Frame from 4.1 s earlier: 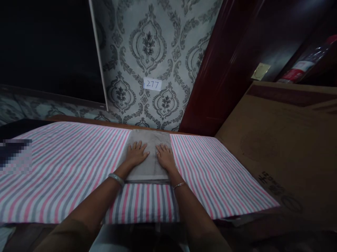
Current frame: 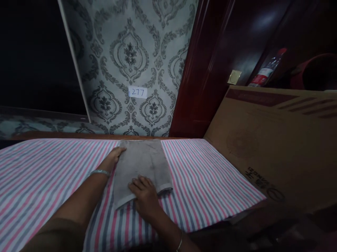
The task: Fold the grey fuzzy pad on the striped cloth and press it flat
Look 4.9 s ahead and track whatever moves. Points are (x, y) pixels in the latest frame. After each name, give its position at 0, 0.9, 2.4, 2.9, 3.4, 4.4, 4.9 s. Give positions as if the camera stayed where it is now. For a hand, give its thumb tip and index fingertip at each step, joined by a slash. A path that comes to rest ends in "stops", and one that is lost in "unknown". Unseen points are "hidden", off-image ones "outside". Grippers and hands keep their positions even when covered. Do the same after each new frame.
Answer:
folded grey fuzzy pad: (141, 168) (142, 163) (139, 165) (141, 164) (148, 167) (170, 214) (137, 164)
left hand: (130, 145)/(129, 145) (130, 154)/(127, 153) (128, 163)/(123, 160) (128, 166)/(127, 161) (140, 167)/(139, 159) (128, 187)/(131, 181) unknown
right hand: (137, 197)/(127, 185) (157, 187)/(151, 172) (169, 188)/(163, 172) (167, 189)/(167, 171) (170, 191)/(155, 191) (214, 217)/(209, 211) (183, 164)/(178, 158)

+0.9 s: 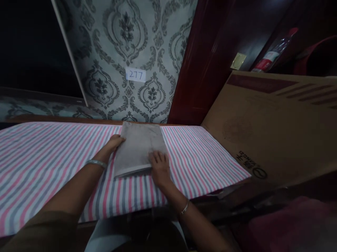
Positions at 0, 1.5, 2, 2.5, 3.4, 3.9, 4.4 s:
folded grey fuzzy pad: (140, 146) (138, 147) (139, 146) (146, 148) (167, 186) (136, 145) (126, 161)
left hand: (128, 138)/(125, 137) (127, 146)/(122, 143) (127, 148)/(126, 144) (139, 148)/(137, 142) (128, 166)/(131, 162) unknown
right hand: (155, 167)/(149, 154) (166, 168)/(160, 154) (164, 168)/(164, 153) (167, 168)/(154, 168) (204, 187)/(200, 184) (180, 145)/(175, 141) (158, 156)/(158, 153)

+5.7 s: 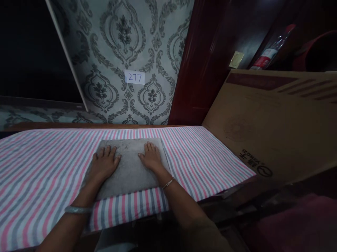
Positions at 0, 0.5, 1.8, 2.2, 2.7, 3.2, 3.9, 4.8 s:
left hand: (119, 157)/(116, 149) (120, 158)/(116, 148) (122, 158)/(117, 148) (120, 170)/(117, 157) (121, 170)/(118, 157) (120, 171)/(118, 158) (141, 193)/(144, 176) (106, 158)/(106, 151)
right hand: (139, 153)/(145, 144) (156, 154)/(161, 145) (156, 156)/(161, 146) (131, 171)/(135, 156) (161, 170)/(164, 157) (131, 173)/(135, 158) (146, 163)/(148, 152) (129, 151)/(135, 143)

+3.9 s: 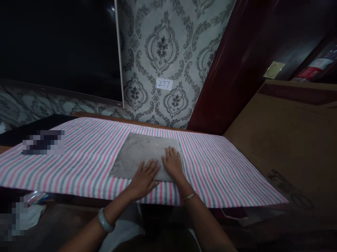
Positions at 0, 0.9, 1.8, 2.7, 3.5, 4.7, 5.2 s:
left hand: (156, 181)/(161, 168) (132, 146)/(132, 141) (136, 143)/(134, 135) (148, 181)/(152, 167) (113, 164)/(116, 161) (117, 167)/(115, 160) (135, 147)/(134, 138)
right hand: (163, 157)/(166, 149) (150, 144)/(155, 139) (155, 154)/(158, 146) (157, 154)/(158, 147) (168, 173)/(167, 163) (173, 176)/(178, 165) (145, 151)/(149, 143)

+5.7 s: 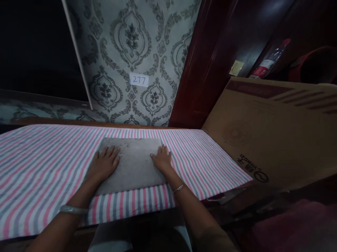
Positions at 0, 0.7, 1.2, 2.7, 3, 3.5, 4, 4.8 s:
left hand: (117, 158)/(117, 149) (122, 155)/(127, 148) (123, 149)/(121, 141) (123, 151)/(123, 144) (122, 156)/(123, 150) (117, 180)/(119, 166) (110, 193)/(117, 179) (109, 185)/(108, 169)
right hand: (151, 153)/(159, 146) (137, 149)/(143, 142) (137, 150)/(143, 142) (148, 147)/(155, 141) (155, 155)/(159, 147) (143, 168)/(146, 156) (142, 167)/(145, 156) (155, 173)/(161, 160)

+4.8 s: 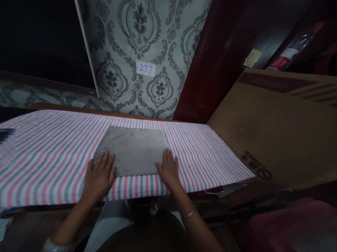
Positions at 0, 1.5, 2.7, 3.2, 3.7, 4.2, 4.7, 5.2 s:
folded grey fuzzy pad: (134, 150) (134, 150) (134, 150) (130, 151) (132, 151) (130, 151) (158, 152) (158, 156)
left hand: (114, 169)/(114, 155) (128, 144)/(126, 136) (117, 148)/(116, 139) (110, 137)/(105, 139) (111, 139)/(110, 138) (112, 137)/(110, 134) (124, 129)/(133, 128) (138, 150)/(139, 144)
right hand: (158, 162)/(164, 151) (137, 136)/(142, 130) (160, 154)/(165, 146) (158, 147)/(165, 138) (161, 140)/(163, 138) (163, 144)/(161, 140) (183, 164)/(184, 157) (193, 158)/(199, 148)

